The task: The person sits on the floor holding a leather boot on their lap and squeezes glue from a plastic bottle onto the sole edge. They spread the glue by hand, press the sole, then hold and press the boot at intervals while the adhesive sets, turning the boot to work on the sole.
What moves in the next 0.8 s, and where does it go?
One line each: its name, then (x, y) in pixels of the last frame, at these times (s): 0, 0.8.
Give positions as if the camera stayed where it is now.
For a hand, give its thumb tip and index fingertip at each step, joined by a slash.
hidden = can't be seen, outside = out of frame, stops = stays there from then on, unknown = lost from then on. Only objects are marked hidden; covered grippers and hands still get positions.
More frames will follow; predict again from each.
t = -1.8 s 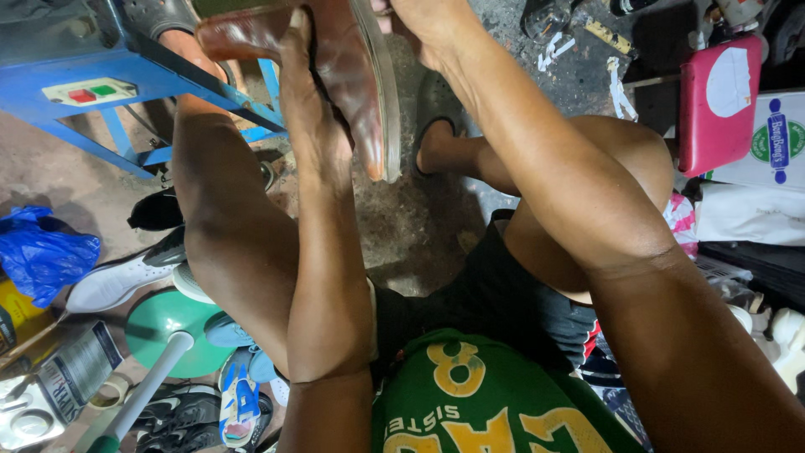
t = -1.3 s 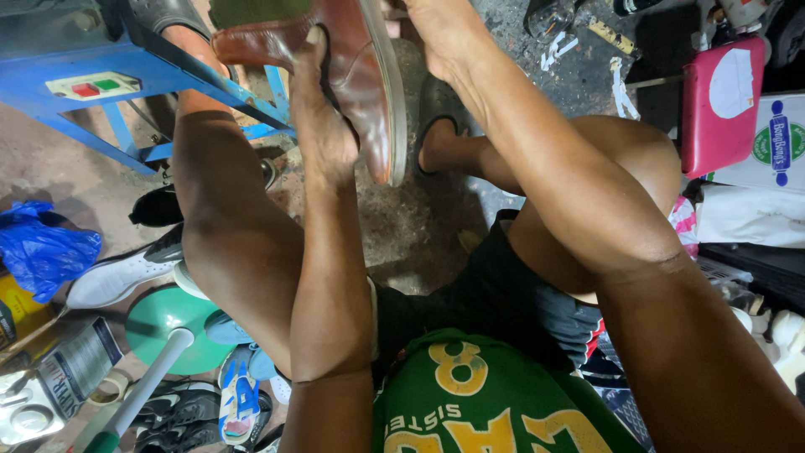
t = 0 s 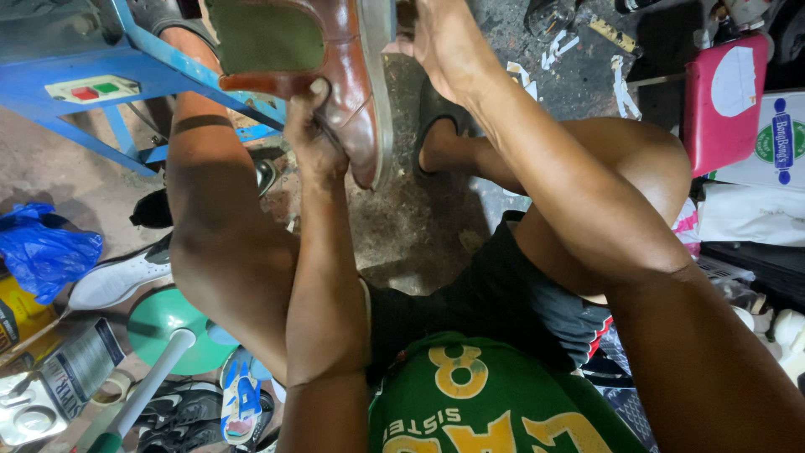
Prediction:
left hand: (315, 74)/(316, 52) (318, 95)/(314, 66)
right hand: outside (403, 5)/outside

